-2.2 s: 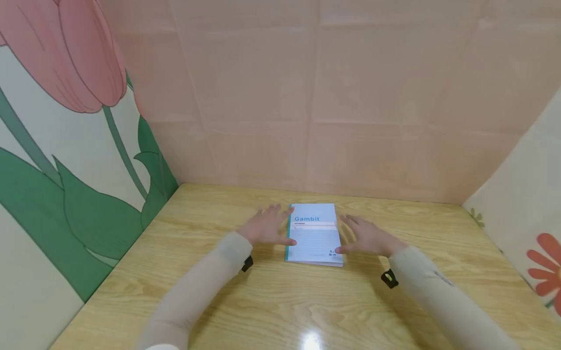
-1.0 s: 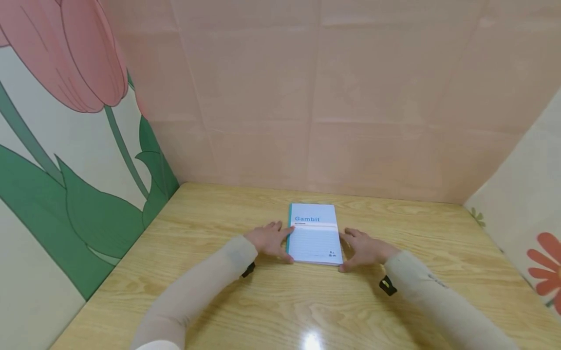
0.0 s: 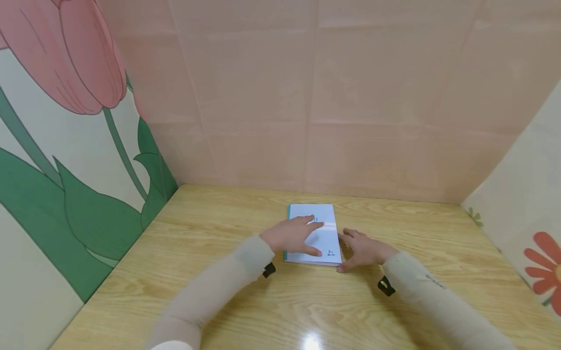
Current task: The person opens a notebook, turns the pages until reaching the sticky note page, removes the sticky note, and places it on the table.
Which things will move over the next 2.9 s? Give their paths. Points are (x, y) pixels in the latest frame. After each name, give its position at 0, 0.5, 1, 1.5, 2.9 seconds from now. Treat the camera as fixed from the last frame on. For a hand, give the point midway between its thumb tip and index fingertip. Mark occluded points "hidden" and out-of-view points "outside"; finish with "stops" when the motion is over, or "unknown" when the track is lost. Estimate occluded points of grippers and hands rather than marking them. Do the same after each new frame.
left hand: (333, 240) (348, 256) (349, 258) (349, 259) (288, 215)

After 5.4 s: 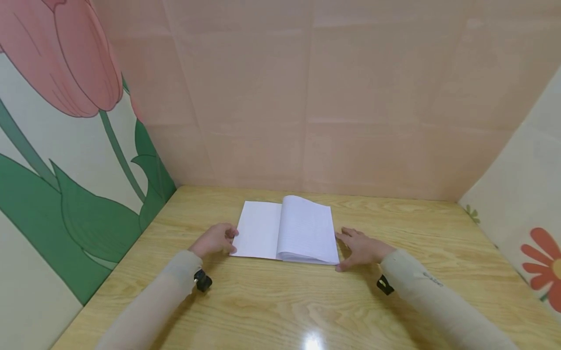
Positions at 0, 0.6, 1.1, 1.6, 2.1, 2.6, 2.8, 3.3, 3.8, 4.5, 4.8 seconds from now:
left hand: (247, 244) (246, 218) (293, 215) (322, 245) (322, 253) (321, 255) (321, 254) (322, 246) (321, 252) (311, 232) (296, 225)

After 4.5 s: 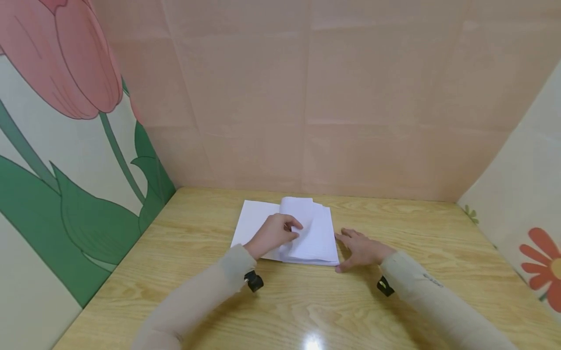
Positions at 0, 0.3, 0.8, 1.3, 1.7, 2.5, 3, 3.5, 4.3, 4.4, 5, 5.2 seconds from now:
left hand: (311, 233) (296, 225) (272, 225) (254, 236) (251, 244) (250, 253) (249, 253) (251, 239) (324, 239) (326, 243) (325, 258) (325, 259)

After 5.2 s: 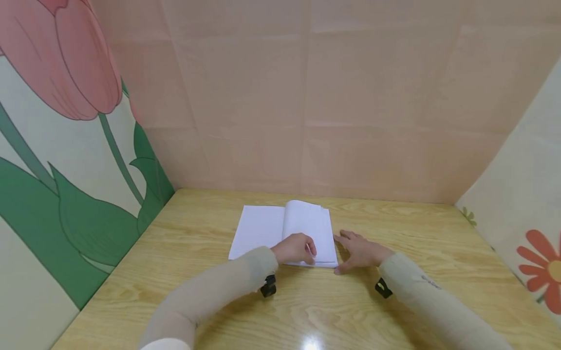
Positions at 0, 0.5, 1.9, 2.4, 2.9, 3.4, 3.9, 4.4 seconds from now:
left hand: (324, 261) (321, 256) (324, 254) (321, 243) (303, 227) (274, 227) (257, 239) (251, 246)

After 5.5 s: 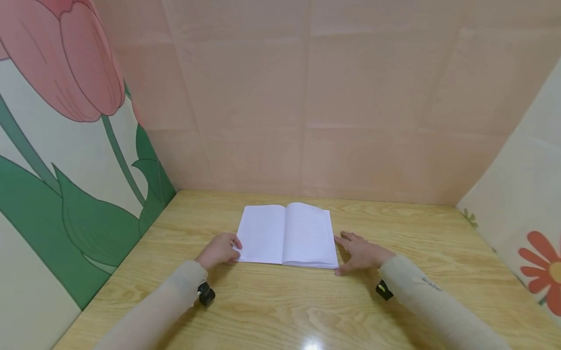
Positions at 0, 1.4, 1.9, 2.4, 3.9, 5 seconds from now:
left hand: (249, 255) (252, 244) (298, 228) (322, 254) (323, 241) (324, 245)

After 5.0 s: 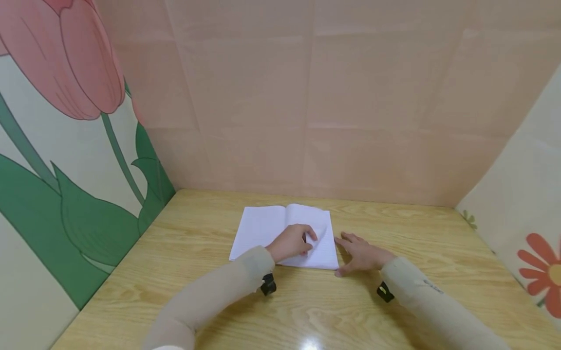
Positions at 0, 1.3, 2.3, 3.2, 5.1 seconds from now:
left hand: (324, 245) (260, 230) (248, 251) stops

